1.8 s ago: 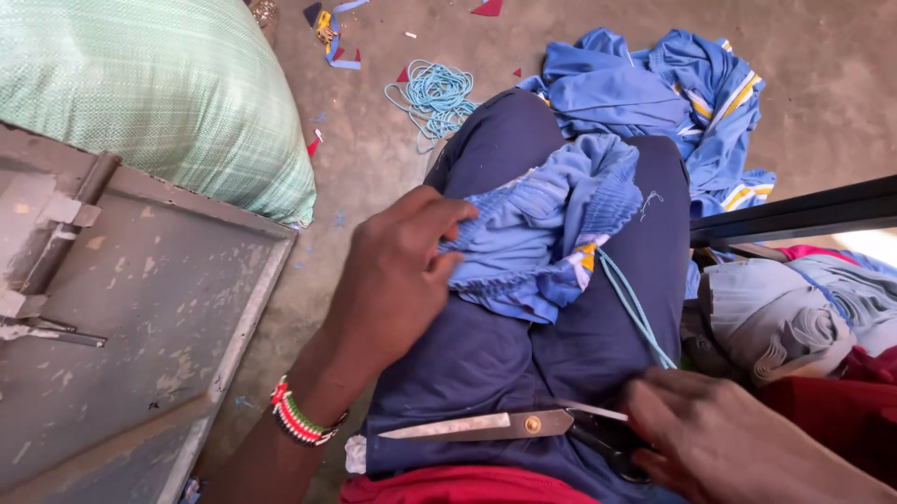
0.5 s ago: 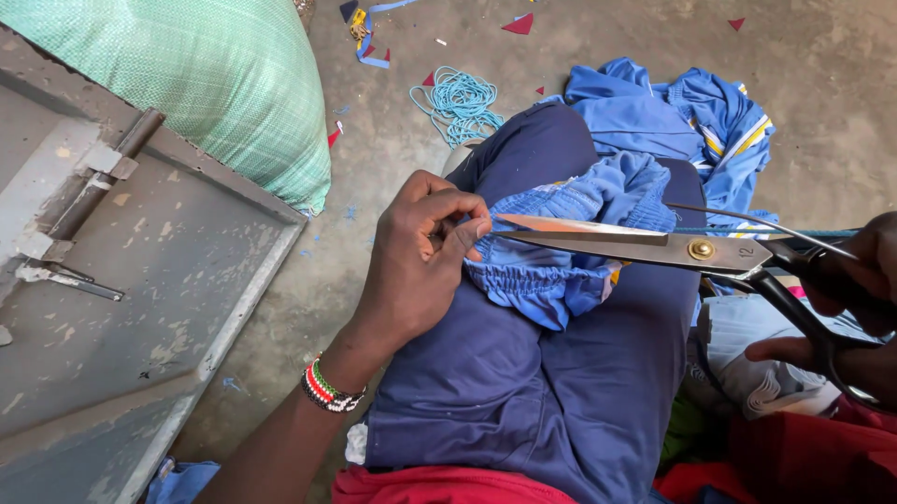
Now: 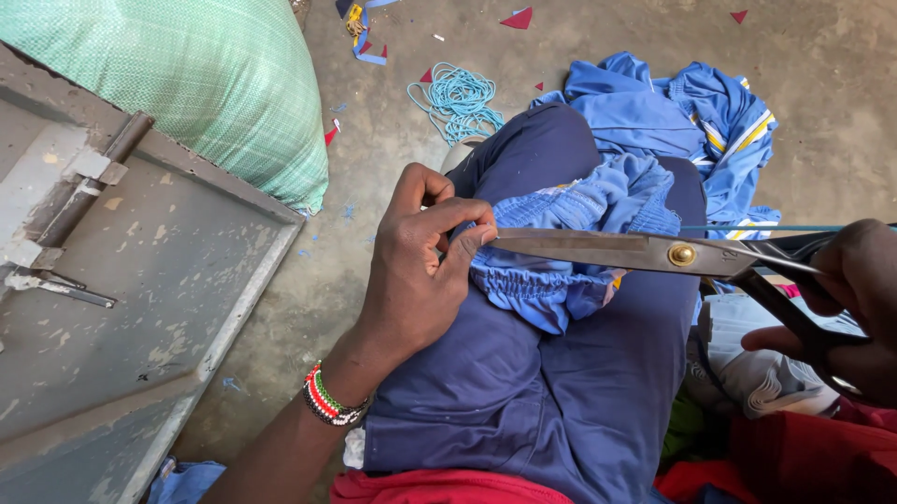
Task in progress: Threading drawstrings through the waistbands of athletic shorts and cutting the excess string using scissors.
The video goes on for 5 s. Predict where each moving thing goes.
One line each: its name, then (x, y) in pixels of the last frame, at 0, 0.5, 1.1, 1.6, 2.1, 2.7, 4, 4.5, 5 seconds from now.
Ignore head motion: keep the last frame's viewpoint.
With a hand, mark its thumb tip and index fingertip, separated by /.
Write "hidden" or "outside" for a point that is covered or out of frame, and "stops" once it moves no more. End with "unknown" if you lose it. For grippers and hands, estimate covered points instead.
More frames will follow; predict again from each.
blue athletic shorts with yellow and white stripes: (568, 266) (575, 262) (573, 258) (567, 247) (582, 216) (578, 229) (692, 235) (691, 225) (663, 240)
large black-handled tailor's scissors: hidden (676, 246) (671, 239) (709, 195) (757, 324) (695, 362) stops
bent metal threading wire: hidden (725, 238) (699, 254) (773, 189) (745, 214) (711, 244) (857, 69) outside outside
light blue drawstring cord: hidden (787, 219) (779, 221) (822, 203) (706, 257) (658, 295) hidden hidden hidden
left hand: (489, 218)/(490, 226) (489, 220)/(496, 228) (491, 217)/(497, 224) (460, 210)/(430, 204) (498, 198)/(522, 193) (546, 232)/(540, 212) (650, 219)/(638, 201) (601, 209)/(631, 179) (569, 204)/(593, 174)

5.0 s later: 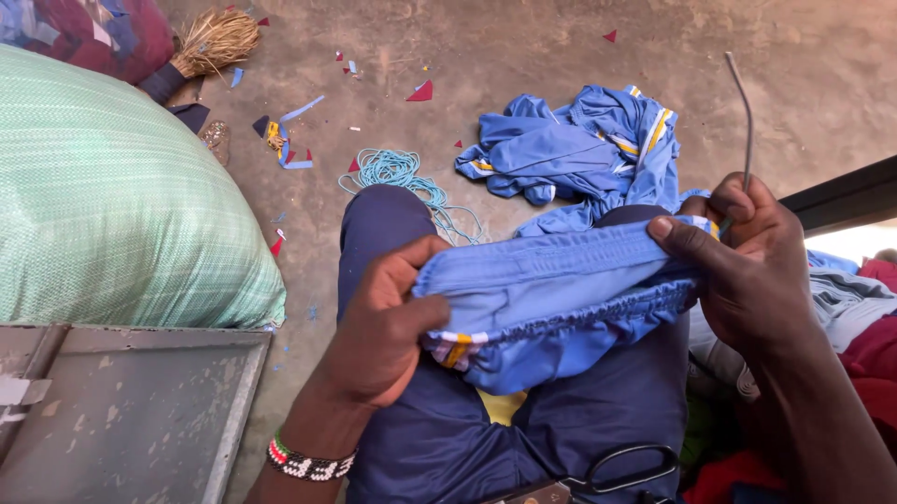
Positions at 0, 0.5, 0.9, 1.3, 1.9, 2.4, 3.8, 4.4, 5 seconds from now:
blue athletic shorts with yellow and white stripes: (561, 305) (595, 336) (554, 334) (529, 374) (590, 389) (565, 417) (466, 338) (469, 347) (474, 332)
large black-handled tailor's scissors: (554, 493) (554, 493) (554, 493) (554, 493) (554, 493) (554, 493) (631, 354) (519, 311) (544, 286)
bent metal threading wire: (748, 126) (582, 193) (640, 234) (613, 276) (703, 181) hidden (658, 314) (551, 307) (590, 271)
light blue drawstring cord: hidden hidden (586, 292) hidden hidden hidden (583, 356) hidden hidden
left hand: (452, 312)/(464, 279) (508, 360)/(547, 357) (436, 308)/(447, 278) (443, 316)/(469, 306) (569, 359)/(568, 345) (588, 357)/(585, 343) (435, 305)/(436, 293) (445, 304)/(438, 286) (451, 303)/(459, 290)
right hand: (653, 230)/(734, 217) (592, 289)/(620, 269) (656, 329)/(693, 323) (598, 343)/(643, 355) (666, 256)/(719, 287) (557, 330)/(568, 324) outside/(711, 407) (529, 432)/(595, 349) (557, 397)/(638, 336)

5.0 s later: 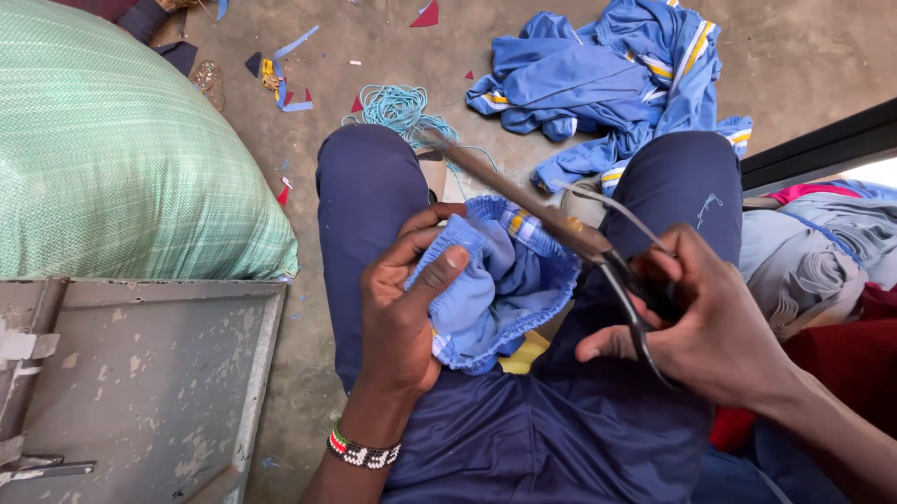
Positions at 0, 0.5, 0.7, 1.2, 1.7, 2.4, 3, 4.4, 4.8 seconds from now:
blue athletic shorts with yellow and white stripes: (491, 284) (489, 300) (484, 315) (494, 312) (477, 308) (582, 323) (479, 204) (554, 312) (565, 311)
large black-handled tailor's scissors: (575, 230) (563, 219) (536, 233) (532, 255) (539, 230) (631, 153) hidden (552, 471) (552, 471)
bent metal threading wire: (624, 213) (612, 203) (582, 213) (583, 242) (575, 214) (679, 148) hidden (581, 267) (606, 264)
light blue drawstring cord: hidden hidden hidden hidden hidden hidden (642, 337) hidden (732, 343)
left hand: (465, 254)/(473, 238) (461, 290)/(461, 280) (456, 283)/(450, 281) (453, 273)/(459, 259) (426, 271)/(441, 273) (542, 349)/(514, 319) (442, 148)/(440, 158) (537, 326)/(581, 257) (558, 331)/(595, 262)
right hand: (583, 351)/(677, 285) (571, 353)/(668, 284) (550, 361)/(638, 290) (548, 379)/(630, 310) (525, 326)/(608, 299) (633, 293)/(704, 244) (707, 467)/(711, 474) (633, 261)/(691, 299) (650, 266)/(719, 292)

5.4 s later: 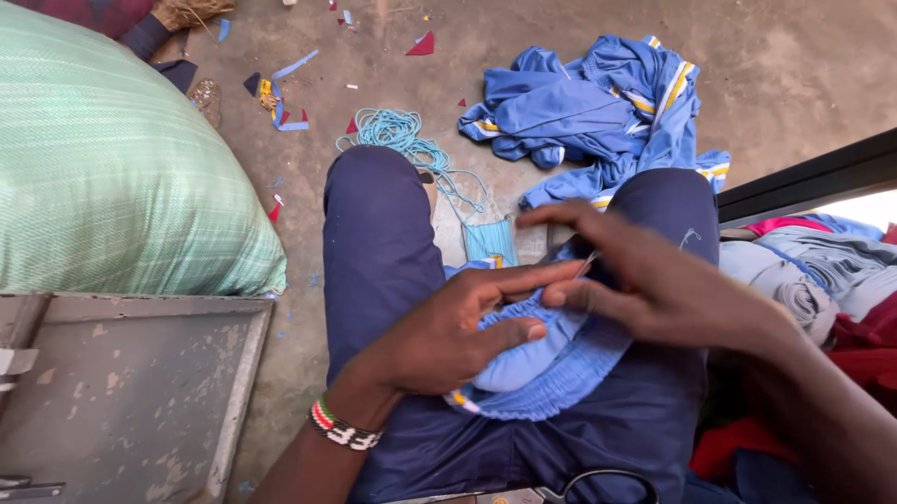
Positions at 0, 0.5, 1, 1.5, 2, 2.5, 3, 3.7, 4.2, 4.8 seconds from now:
blue athletic shorts with yellow and white stripes: (547, 353) (552, 331) (541, 296) (537, 288) (559, 265) (566, 275) (568, 253) (539, 277) (553, 292) (553, 300)
bent metal threading wire: (589, 262) (538, 273) hidden hidden hidden hidden hidden hidden hidden hidden
left hand: (545, 330)/(578, 270) (520, 285)/(518, 277) (515, 243)/(505, 241) (520, 238)/(520, 234) (511, 241)/(536, 222) (547, 250)/(517, 274) (548, 222)/(528, 256) (460, 257)/(490, 232) (506, 264)/(533, 233) (542, 270)/(547, 285)
right hand: (556, 292)/(528, 234) (559, 262)/(534, 281) (546, 223)/(540, 230) (538, 220)/(544, 209) (594, 204)/(606, 213) (633, 187)/(552, 234) (607, 237)/(613, 160) (593, 221)/(604, 228) (548, 259)/(557, 234) (550, 217)/(558, 246)

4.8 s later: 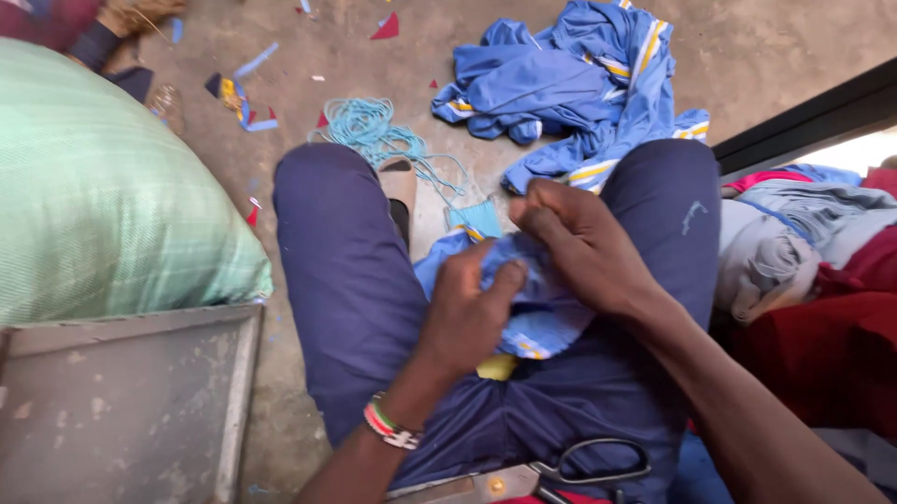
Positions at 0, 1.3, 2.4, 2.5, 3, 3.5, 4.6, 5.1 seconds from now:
blue athletic shorts with yellow and white stripes: (533, 294) (507, 251) (510, 301) (506, 301) (522, 213) (498, 230) (507, 256) (509, 254)
left hand: (518, 265)/(526, 279) (435, 238)/(461, 209) (498, 249)/(499, 268) (510, 243)/(488, 274) (436, 218)/(419, 270) (460, 278)/(427, 351) (486, 221)/(482, 217) (476, 236)/(479, 233)
right hand: (522, 209)/(533, 238) (543, 196)/(558, 195) (516, 209)/(520, 225) (537, 193)/(501, 229) (635, 148)/(640, 150) (559, 139)/(535, 82) (499, 200)/(483, 186) (517, 192)/(530, 189)

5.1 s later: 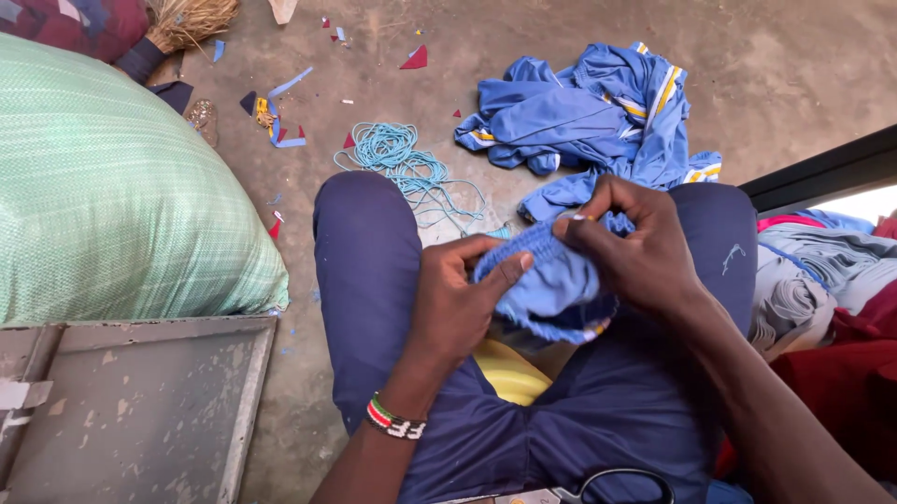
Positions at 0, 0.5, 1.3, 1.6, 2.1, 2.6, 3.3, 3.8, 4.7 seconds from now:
blue athletic shorts with yellow and white stripes: (549, 280) (544, 288) (561, 225) (536, 221) (566, 262) (569, 290) (541, 275) (547, 240) (554, 263)
bent metal threading wire: hidden hidden hidden hidden hidden hidden (495, 235) (512, 205) (674, 161)
left hand: (519, 261)/(523, 259) (529, 236)/(507, 277) (501, 271)/(478, 332) (519, 213)/(515, 251) (533, 238)/(533, 217) (541, 241)/(546, 247) (499, 214)/(474, 198) (535, 246)/(513, 195) (543, 258)/(554, 264)
right hand: (559, 222)/(571, 221) (612, 200)/(534, 242) (646, 135)/(636, 112) (549, 257)/(537, 178) (552, 218)/(550, 201) (580, 206)/(583, 217) (582, 224)/(578, 235) (596, 218)/(590, 224) (695, 125)/(657, 145)

